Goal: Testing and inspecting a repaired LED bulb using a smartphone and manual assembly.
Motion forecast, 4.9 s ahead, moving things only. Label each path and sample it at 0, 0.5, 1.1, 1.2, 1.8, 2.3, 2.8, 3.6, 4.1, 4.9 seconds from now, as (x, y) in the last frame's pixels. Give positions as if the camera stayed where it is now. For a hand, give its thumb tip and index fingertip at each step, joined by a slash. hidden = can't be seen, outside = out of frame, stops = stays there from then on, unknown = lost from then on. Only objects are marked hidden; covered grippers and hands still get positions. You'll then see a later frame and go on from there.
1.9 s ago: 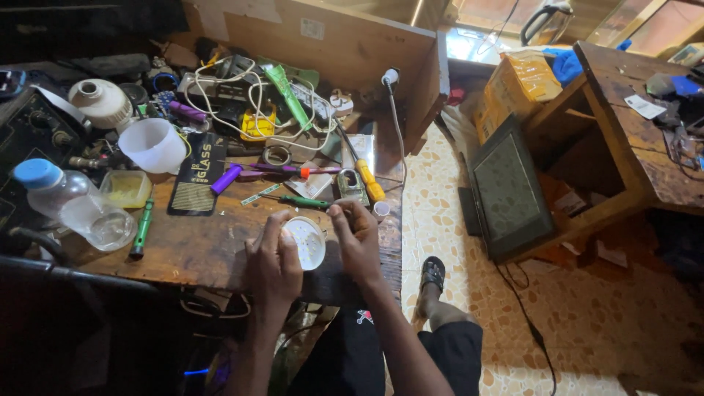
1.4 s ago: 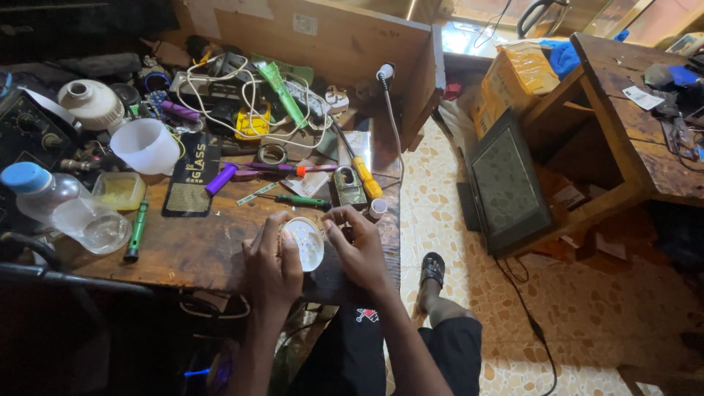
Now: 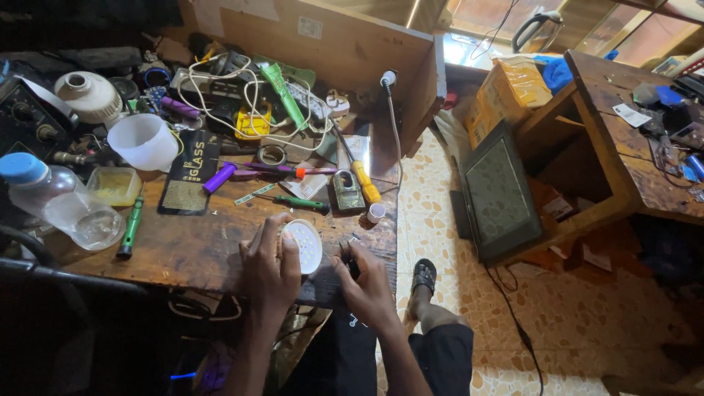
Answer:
black tweezers: (351, 262) (361, 281) (350, 252) (340, 246) (324, 245) (335, 245) (336, 250) (337, 240) (342, 245) (354, 268)
right hand: (333, 257)/(337, 263) (342, 275)/(347, 284) (331, 251)/(331, 224) (325, 249)/(323, 231) (317, 244)/(320, 242) (325, 249)/(330, 250) (322, 253)/(322, 235) (329, 246)/(330, 247) (331, 247)/(327, 251) (340, 268)/(345, 277)

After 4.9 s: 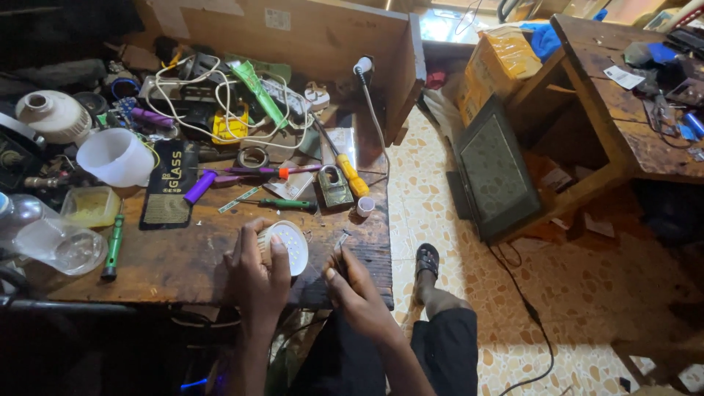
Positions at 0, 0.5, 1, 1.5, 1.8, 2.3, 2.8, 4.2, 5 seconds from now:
black tweezers: (340, 265) (356, 281) (361, 263) (348, 230) (344, 222) (339, 237) hidden (317, 255) (329, 244)
left hand: (275, 241)/(268, 225) (276, 241)/(270, 225) (279, 239)/(265, 224) (279, 236)/(268, 221) (279, 239)/(264, 221) (316, 248)/(319, 243) (322, 257)/(317, 241) (243, 228)/(236, 238) (302, 259)/(280, 213)
right hand: (325, 267)/(332, 276) (338, 288)/(339, 295) (344, 267)/(340, 267) (329, 222)/(322, 238) (337, 225)/(325, 220) (322, 240)/(318, 236) (318, 240)/(326, 253) (296, 268)/(293, 249) (321, 247)/(310, 235)

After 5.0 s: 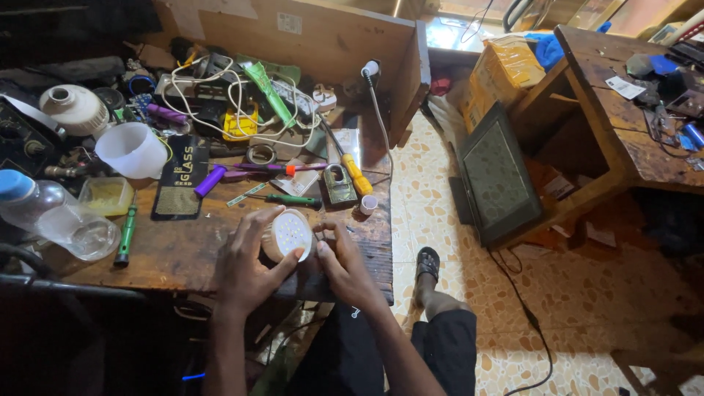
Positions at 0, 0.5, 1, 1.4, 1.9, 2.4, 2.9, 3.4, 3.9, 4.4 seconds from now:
black tweezers: (329, 238) (317, 228) (315, 219) (326, 224) (317, 214) hidden hidden hidden hidden hidden
left hand: (303, 251)/(283, 206) (307, 260)/(285, 206) (313, 266)/(289, 211) (311, 267)/(287, 211) (316, 263)/(293, 215) (316, 257)/(289, 209) (297, 250)/(287, 202) stops
right hand: (322, 241)/(311, 228) (304, 225)/(299, 219) (295, 219)/(295, 219) (304, 218)/(302, 214) (297, 216)/(303, 216) (300, 213)/(303, 212) (301, 217)/(312, 228) (304, 219)/(313, 218) stops

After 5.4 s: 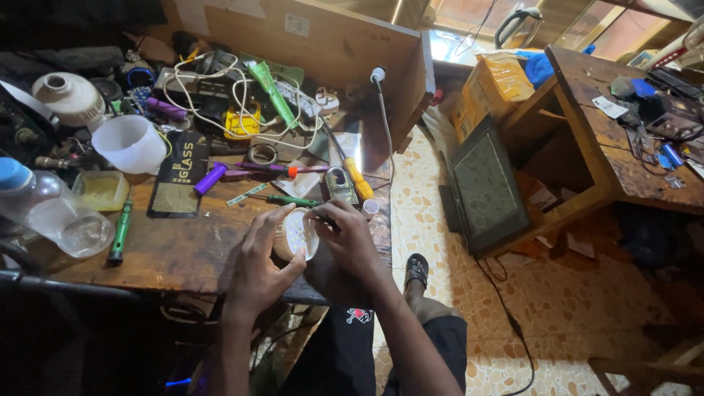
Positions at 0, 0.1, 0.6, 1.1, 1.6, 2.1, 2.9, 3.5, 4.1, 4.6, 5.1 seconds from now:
round white LED bulb base: (295, 235) (295, 236) (295, 233) (295, 233) (294, 234) (289, 238) (291, 252) (290, 249) (284, 254) (286, 252) (297, 247)
black tweezers: (328, 223) (327, 227) (323, 223) (370, 218) hidden hidden (330, 244) (328, 231) stops
small electronic component with wire leads: hidden hidden hidden (349, 230) (346, 234) (334, 234) (312, 233) (304, 226) stops
left hand: (300, 249)/(296, 199) (301, 247)/(296, 198) (304, 248)/(295, 201) (300, 247)/(292, 200) (298, 249)/(290, 202) (276, 241)/(285, 203) (268, 238)/(288, 228) (258, 227)/(283, 223) (255, 252)/(251, 232) (257, 232)/(259, 226) (284, 228)/(284, 224)
right hand: (311, 223)/(307, 216) (312, 223)/(306, 214) (309, 225)/(306, 217) (347, 219)/(353, 216) (352, 247)/(347, 241) (341, 239)/(334, 228) (315, 244)/(317, 239) (308, 233)/(311, 231) stops

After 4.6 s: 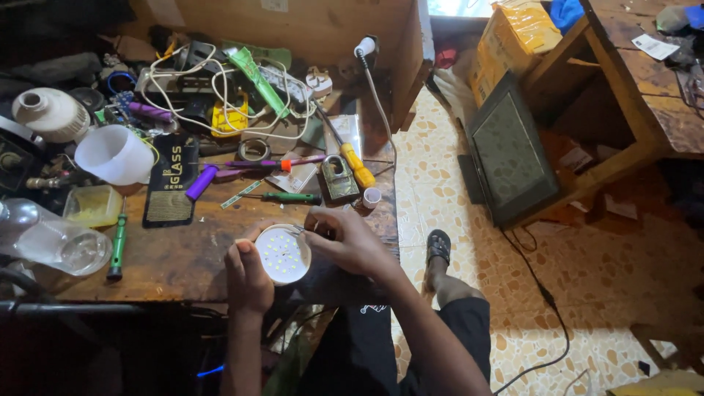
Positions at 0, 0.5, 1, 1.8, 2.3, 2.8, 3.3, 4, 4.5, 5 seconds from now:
left hand: (246, 239)/(251, 229) (265, 238)/(271, 229) (242, 239)/(282, 229) (250, 242)/(284, 234) (265, 248)/(294, 232) (251, 243)/(286, 233) (262, 254)/(292, 232) (249, 250)/(288, 237) (263, 258)/(292, 236) (252, 257)/(289, 240)
right hand: (305, 235)/(304, 233) (303, 237)/(305, 235) (302, 236)/(306, 235) (306, 236)/(307, 233) (306, 236)/(314, 237) stops

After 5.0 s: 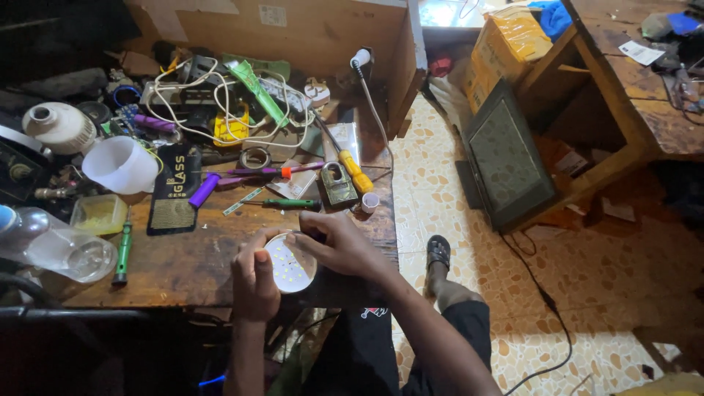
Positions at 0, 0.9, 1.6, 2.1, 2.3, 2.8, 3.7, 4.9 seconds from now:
black tweezers: (316, 234) hidden hidden hidden hidden hidden hidden (307, 252)
left hand: (254, 256)/(290, 241) (266, 254)/(295, 241) (250, 265)/(299, 241) (252, 268)/(299, 240) (258, 269)/(299, 243) (263, 268)/(302, 245) (268, 270)/(303, 243) (271, 265)/(287, 235)
right hand: (294, 237)/(311, 241) (301, 244)/(328, 251) (299, 243)/(326, 252) (302, 243)/(327, 254) (306, 246)/(331, 254) (300, 245)/(326, 253) (303, 245)/(330, 255) (293, 256)/(285, 238)

